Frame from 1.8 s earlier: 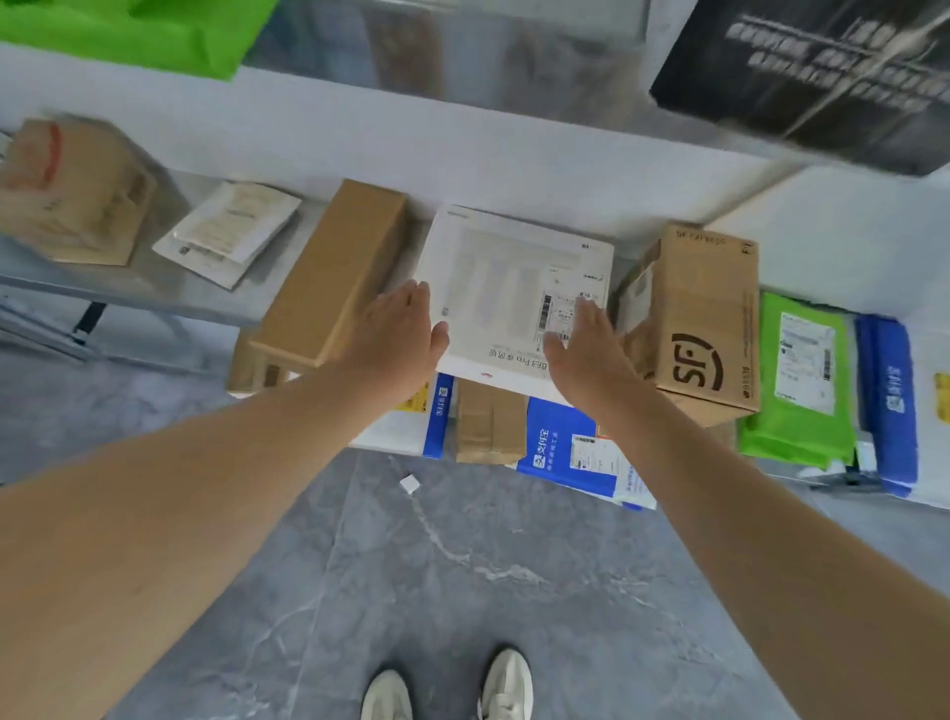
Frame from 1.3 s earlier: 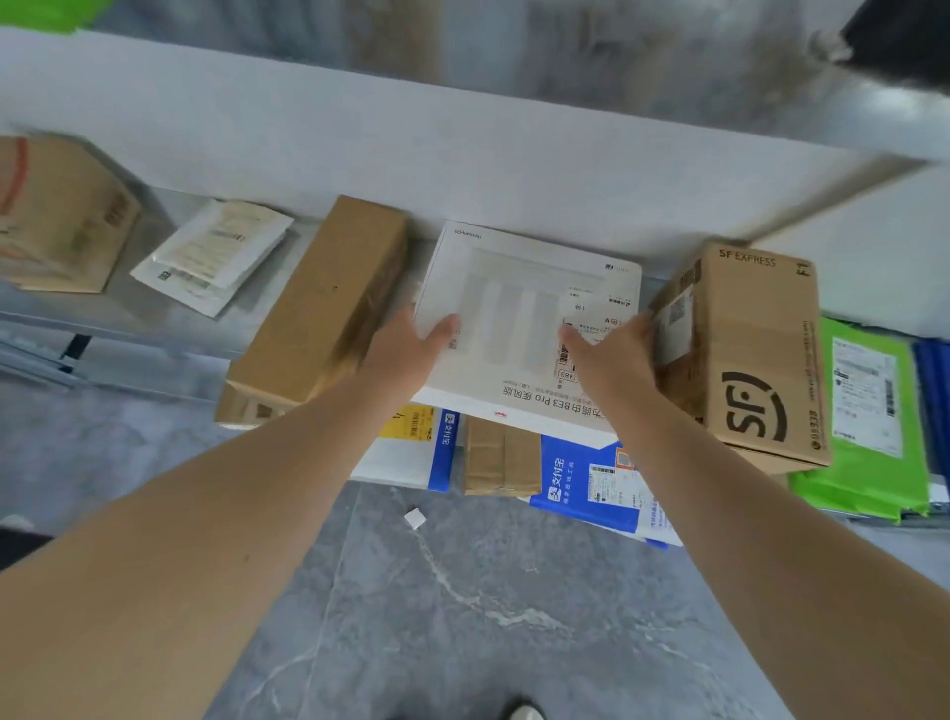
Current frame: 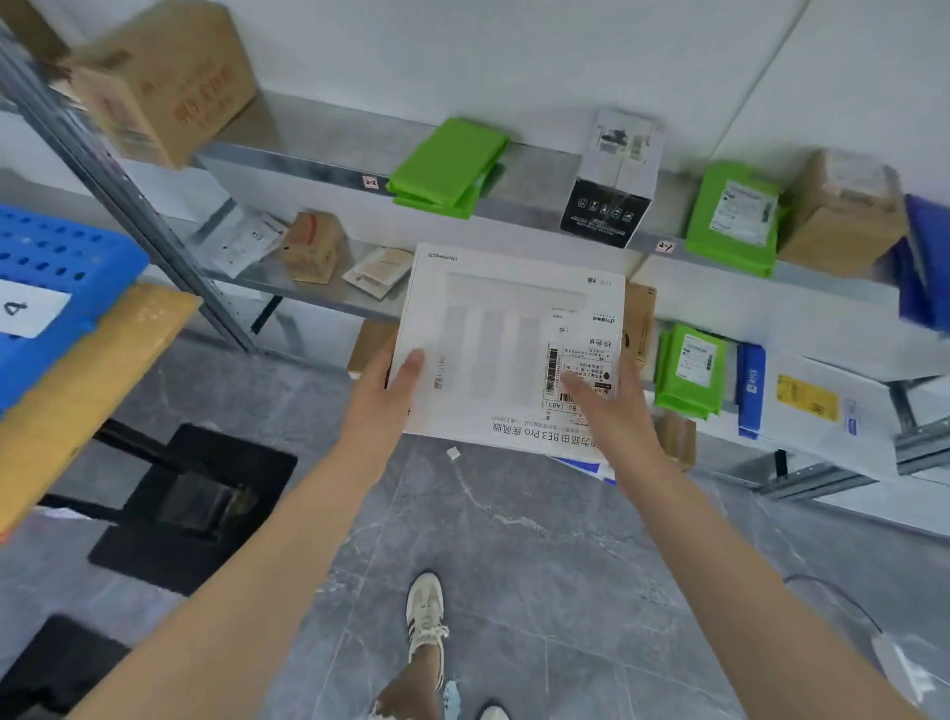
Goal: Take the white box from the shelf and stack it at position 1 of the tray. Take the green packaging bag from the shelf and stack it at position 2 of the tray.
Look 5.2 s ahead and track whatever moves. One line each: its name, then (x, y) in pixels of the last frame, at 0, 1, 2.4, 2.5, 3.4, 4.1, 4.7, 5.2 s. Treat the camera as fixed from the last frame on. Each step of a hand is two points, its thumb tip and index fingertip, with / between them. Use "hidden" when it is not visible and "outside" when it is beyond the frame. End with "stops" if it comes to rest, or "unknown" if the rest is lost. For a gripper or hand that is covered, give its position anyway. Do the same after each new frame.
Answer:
white flat box: (509, 349) hidden hidden hidden outside outside stops

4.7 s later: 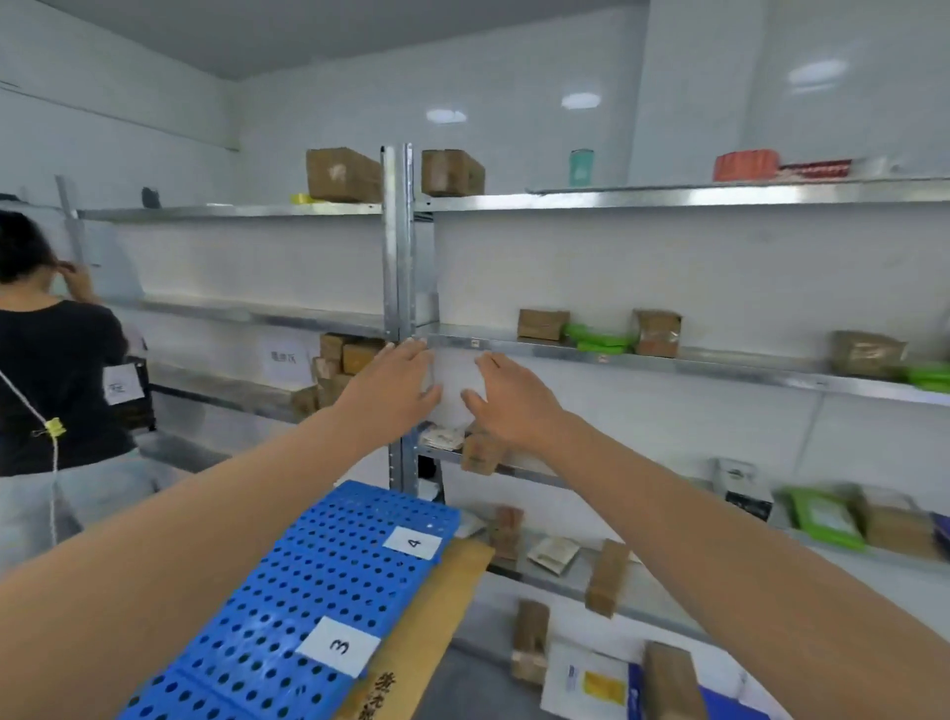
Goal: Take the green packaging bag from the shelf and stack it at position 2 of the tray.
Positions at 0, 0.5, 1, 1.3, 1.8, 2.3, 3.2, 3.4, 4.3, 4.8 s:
green bag with shipping label: (597, 340) (597, 340) (597, 340) (597, 340) (597, 340) (595, 337) (597, 329) (601, 319) (388, 365) (183, 470)
left hand: (441, 378)/(433, 342) (595, 364)/(586, 339) (586, 336)/(580, 324) (581, 333)/(574, 332) (588, 328)/(583, 327) (579, 331)/(574, 339) (583, 335)/(590, 333) (586, 324)/(595, 321) (352, 392)/(334, 371) (133, 527)/(97, 507)
right hand: (466, 389)/(480, 365) (622, 386)/(635, 366) (602, 345)/(614, 338) (596, 341)/(605, 336) (597, 326)/(603, 323) (591, 329)/(605, 330) (604, 338)/(596, 332) (614, 334)/(603, 318) (397, 386)/(390, 357) (194, 499)/(176, 468)

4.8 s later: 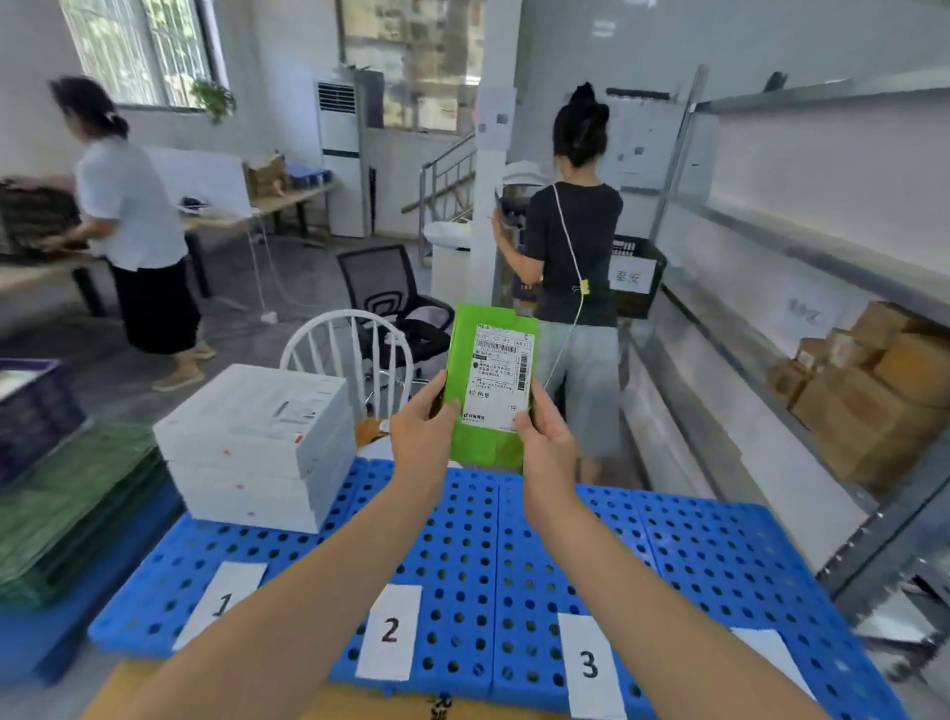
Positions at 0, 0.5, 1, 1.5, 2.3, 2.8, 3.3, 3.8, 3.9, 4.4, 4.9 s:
green bag with shipping label: (491, 386) (431, 415) (413, 449) (407, 472) (406, 497) stops
left hand: (456, 406)/(451, 371) (408, 435)/(405, 409) (396, 463)/(398, 443) (387, 482)/(392, 467) (529, 395)/(535, 368) outside unknown
right hand: (518, 416)/(524, 376) (455, 438)/(456, 407) (429, 472)/(437, 452) (421, 501)/(429, 476) (576, 410)/(598, 389) outside unknown

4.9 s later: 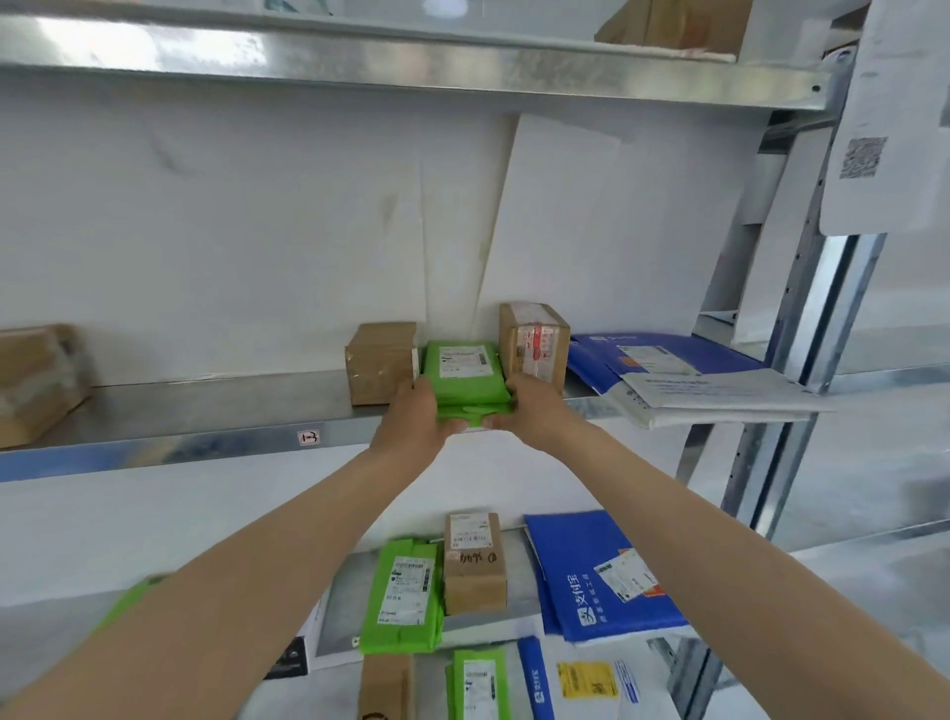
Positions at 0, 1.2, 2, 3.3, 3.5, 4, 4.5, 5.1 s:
green bag with shipping label: (466, 380) (470, 342) (144, 508) hidden hidden hidden hidden hidden
left hand: (466, 421)/(438, 393) (437, 392)/(426, 352) (76, 602)/(67, 536) unknown
right hand: (483, 422)/(485, 394) (501, 399)/(507, 355) (237, 523)/(213, 485) unknown

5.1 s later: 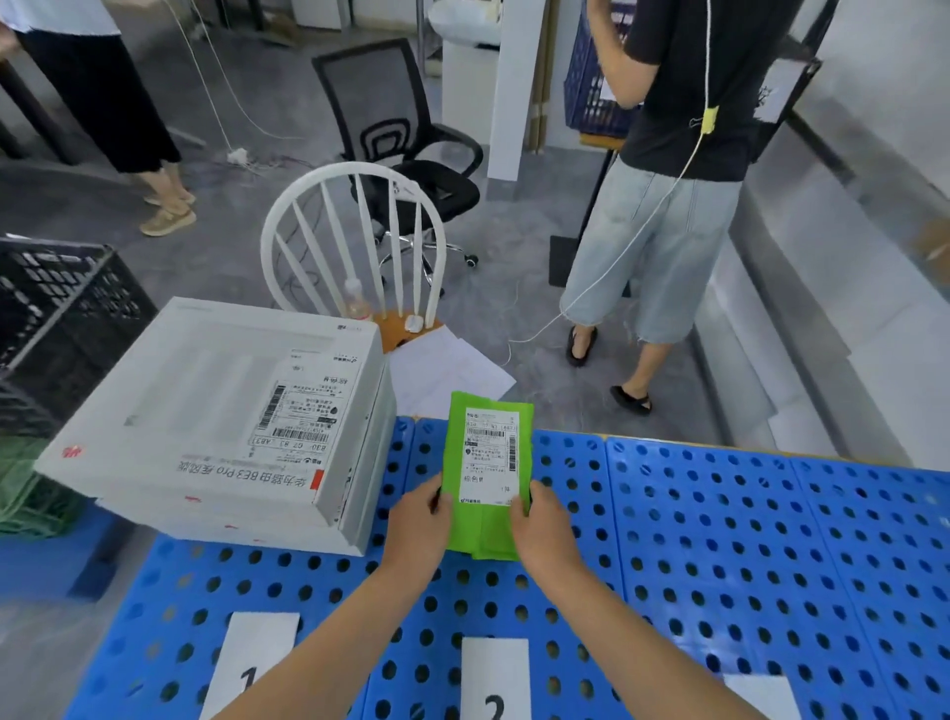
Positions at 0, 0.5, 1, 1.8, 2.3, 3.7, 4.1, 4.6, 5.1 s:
left hand: (447, 494)/(463, 472) (541, 392)/(533, 354) outside unknown
right hand: (516, 494)/(512, 499) (575, 399)/(583, 378) outside unknown

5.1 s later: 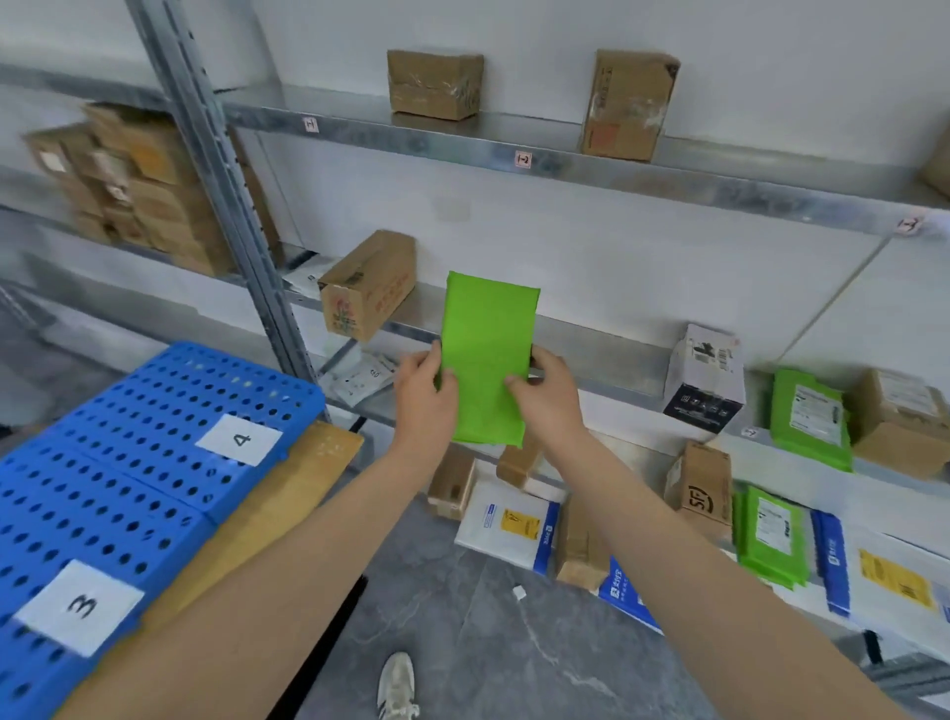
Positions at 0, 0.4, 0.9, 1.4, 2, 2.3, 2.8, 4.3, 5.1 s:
plain green bag: (487, 358) (309, 375) outside outside outside outside outside hidden hidden
left hand: (443, 370)/(442, 349) (269, 387)/(260, 359) outside outside outside outside outside (940, 439)/(902, 439) (840, 390)/(822, 381)
right hand: (509, 375)/(519, 346) (346, 384)/(351, 346) outside outside outside outside outside outside (887, 400)/(888, 385)

